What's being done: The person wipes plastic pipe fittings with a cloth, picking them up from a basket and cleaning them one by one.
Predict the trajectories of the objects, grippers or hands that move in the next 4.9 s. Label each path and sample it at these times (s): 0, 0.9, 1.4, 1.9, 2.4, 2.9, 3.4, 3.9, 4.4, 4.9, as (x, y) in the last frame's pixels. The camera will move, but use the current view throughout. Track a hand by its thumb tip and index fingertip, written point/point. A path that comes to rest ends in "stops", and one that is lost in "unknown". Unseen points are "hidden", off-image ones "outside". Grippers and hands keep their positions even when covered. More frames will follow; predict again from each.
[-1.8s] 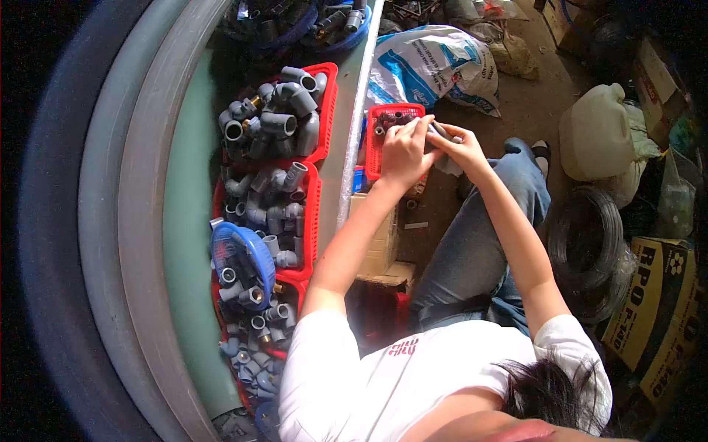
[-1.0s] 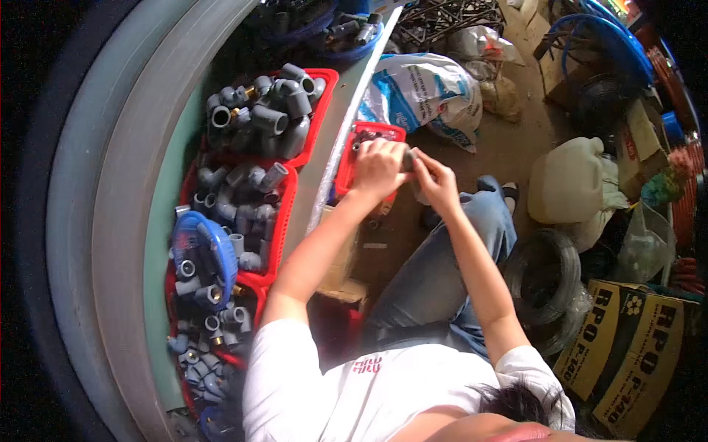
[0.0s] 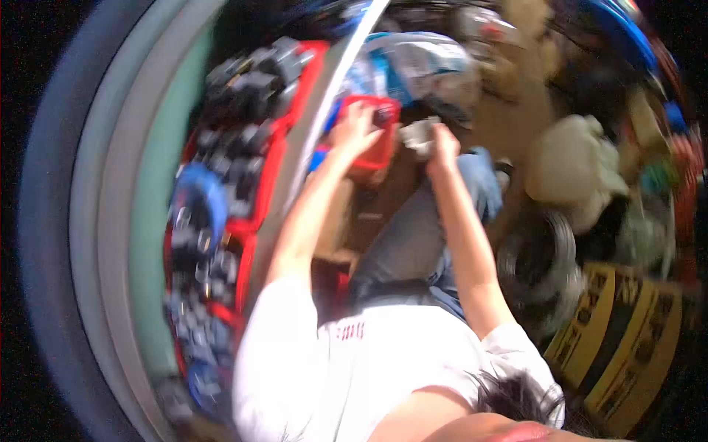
grey wiping cloth: (418, 136) (420, 135) (399, 143) (402, 141) (404, 135) (393, 139) (409, 138) (415, 137) (420, 136) (425, 136)
grey plastic pipe fitting: hidden hidden hidden hidden (386, 119) (381, 122) (381, 124) (400, 111) (405, 113) (411, 115)
left hand: (380, 131)/(372, 108) (289, 233)/(286, 180) (202, 194)/(192, 180) (204, 177)/(180, 176) (393, 144)/(376, 114) (381, 136)/(371, 115) (396, 125)/(371, 125) (417, 119)/(385, 121) (422, 110)/(389, 104) (426, 132)/(396, 111)
right hand: (433, 123)/(428, 123) (432, 121)/(421, 121) (401, 129)/(395, 124) (401, 128)/(395, 130) (406, 123)/(396, 111) (395, 132)/(383, 112) (401, 119)/(391, 113) (421, 108)/(407, 115) (427, 102)/(408, 104) (426, 120)/(418, 109)

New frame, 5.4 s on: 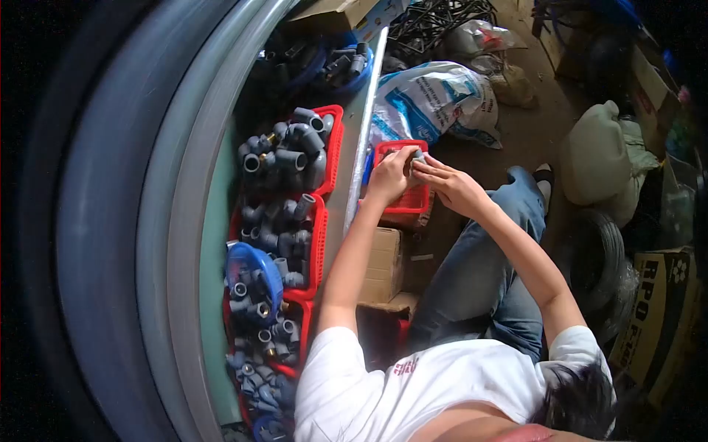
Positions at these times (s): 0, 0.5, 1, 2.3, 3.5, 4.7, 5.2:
grey wiping cloth: (419, 160) (419, 156) (424, 164) (428, 153) (420, 155) (435, 168) (418, 158)
grey plastic pipe fitting: (408, 166) (411, 161) (413, 165) (417, 154) (413, 156) (421, 162) (410, 158)
right hand: (441, 187)/(414, 171) (437, 167)/(415, 141) (442, 177)/(426, 153) (444, 167)/(430, 143) (439, 178)/(420, 159) (444, 170)/(431, 145) (439, 179)/(419, 160)

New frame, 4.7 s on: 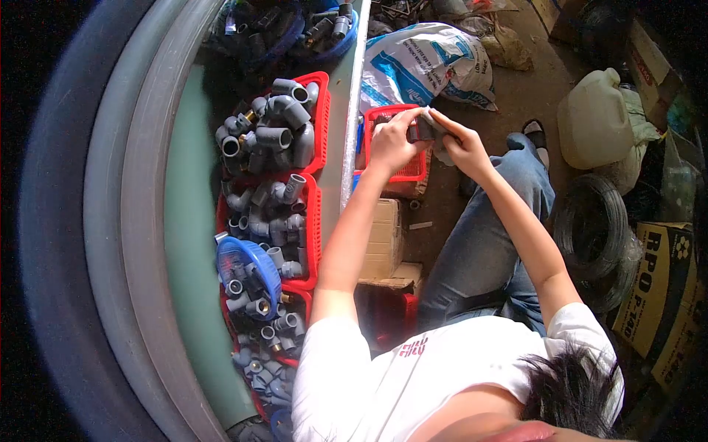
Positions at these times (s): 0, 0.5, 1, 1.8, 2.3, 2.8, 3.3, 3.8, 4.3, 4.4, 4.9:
grey wiping cloth: (437, 135) (418, 125) (433, 124) (442, 142) (421, 132) (419, 126) (438, 123) (447, 132) (439, 126) (440, 124) (440, 119)
grey plastic pipe fitting: (420, 129) (408, 125) (424, 129) (421, 116) (410, 128) (410, 129) (424, 120) (418, 111) (420, 115) (425, 120) (431, 125)
left hand: (431, 142)/(423, 110) (430, 136)/(417, 110) (436, 143)/(423, 116) (429, 132)/(413, 103) (428, 140)/(415, 113) (427, 134)/(415, 111) (434, 137)/(418, 109) (433, 127)/(412, 101) (425, 134)/(413, 104) (429, 139)/(419, 107) (436, 145)/(424, 111)
right hand: (447, 137)/(431, 110) (443, 147)/(420, 128) (444, 138)/(429, 109) (444, 134)/(430, 113) (439, 148)/(420, 125) (440, 149)/(417, 126) (444, 127)/(436, 103) (450, 116)/(441, 108) (441, 133)/(435, 112) stops

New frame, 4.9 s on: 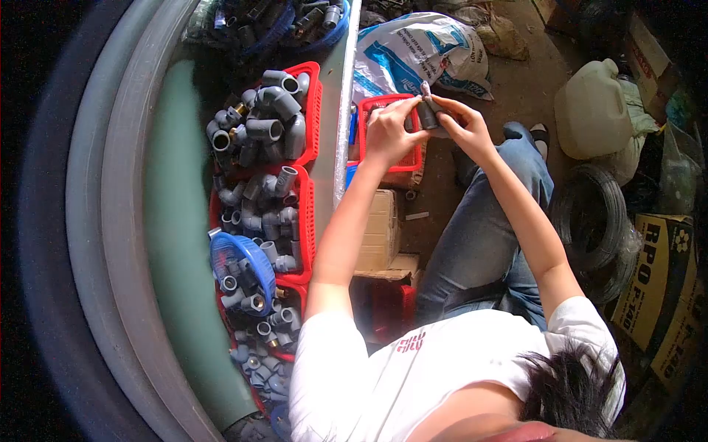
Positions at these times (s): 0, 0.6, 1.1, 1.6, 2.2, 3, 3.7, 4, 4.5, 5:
grey wiping cloth: (435, 107) (439, 123) (443, 129) (446, 123) (444, 135) (446, 139) (435, 126) (435, 124) (428, 141) hidden
grey plastic pipe fitting: (426, 114) (421, 107) (419, 109) (431, 120) (417, 118) (415, 120) (414, 120) (421, 126) (409, 124) (425, 134)
left hand: (431, 134)/(418, 99) (424, 125)/(416, 91) (423, 127)/(416, 96) (437, 137)/(428, 101) (424, 135)/(417, 103) (422, 136)/(413, 107) (424, 133)/(410, 109) (429, 138)/(413, 114) (416, 135)/(403, 116) (431, 147)/(420, 124)
right hand: (440, 118)/(432, 100) (439, 116)/(436, 98) (440, 122)/(434, 107) (443, 116)/(439, 100) (437, 129)/(430, 114) (437, 131)/(429, 118) (433, 128)/(425, 117) (433, 124)/(425, 114) (428, 140)/(414, 130) (432, 129)/(423, 114)

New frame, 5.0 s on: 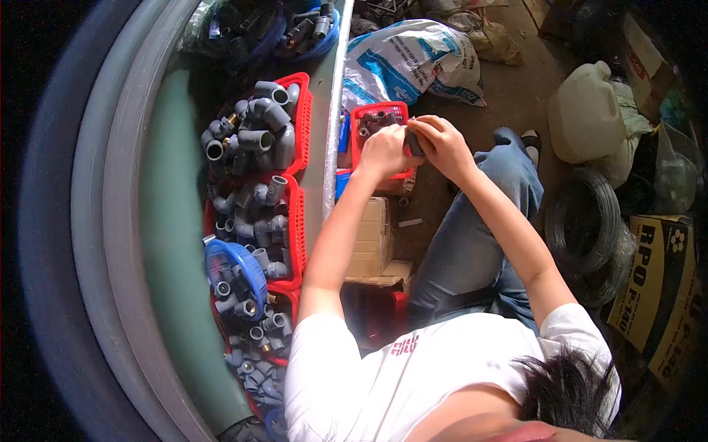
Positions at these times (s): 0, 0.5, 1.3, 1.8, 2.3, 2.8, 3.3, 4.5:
grey wiping cloth: hidden hidden (412, 144) (404, 139) (422, 144) (423, 133) (414, 133) (428, 137)
grey plastic pipe fitting: (413, 143) (395, 133) (399, 133) (393, 134) (410, 113) (415, 137) (397, 126) hidden
left hand: (418, 155)/(408, 132) (402, 144)/(395, 124) (406, 147)/(401, 120) (402, 147)/(389, 128) (412, 134)/(397, 104) (414, 150)/(406, 123) (407, 140)/(396, 113) (223, 274)/(207, 270)
right hand: (419, 137)/(410, 122) (413, 152)/(402, 138) (412, 152)/(402, 125) (409, 152)/(398, 129) (420, 128)/(420, 108) (424, 131)/(414, 118) (420, 138)/(410, 125) (431, 120)/(416, 123)

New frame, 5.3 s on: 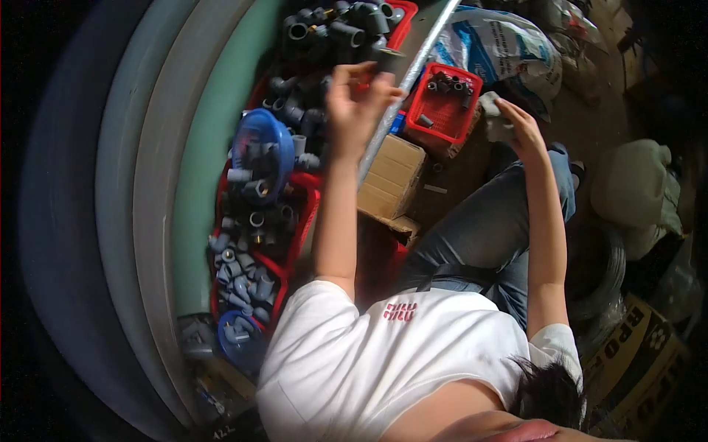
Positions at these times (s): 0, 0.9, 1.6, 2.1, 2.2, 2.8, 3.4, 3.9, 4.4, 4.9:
grey wiping cloth: (496, 118) (502, 111) (499, 111) (493, 96) (483, 100) (500, 99) stops
grey plastic pipe fitting: (387, 65) (487, 84) (481, 92) (482, 97) (476, 90) (483, 91) (490, 84) (488, 89) (494, 86) (488, 101)
left hand: (389, 78)/(373, 74) (495, 104)/(489, 71) (484, 111)/(483, 80) (483, 110)/(486, 84) (482, 107)/(481, 79) (486, 109)/(485, 77) (496, 101)/(488, 71) (496, 109)/(485, 77) (500, 101)/(489, 67) (488, 118)/(486, 86)
right hand: (501, 102)/(493, 100) (505, 96)/(496, 89) (492, 115)/(492, 96) (496, 107)/(492, 87) (488, 114)/(481, 95) (500, 103)/(499, 86) (503, 95)/(503, 80) (501, 98)/(501, 82) (510, 91)/(508, 81) (498, 100)/(500, 84)

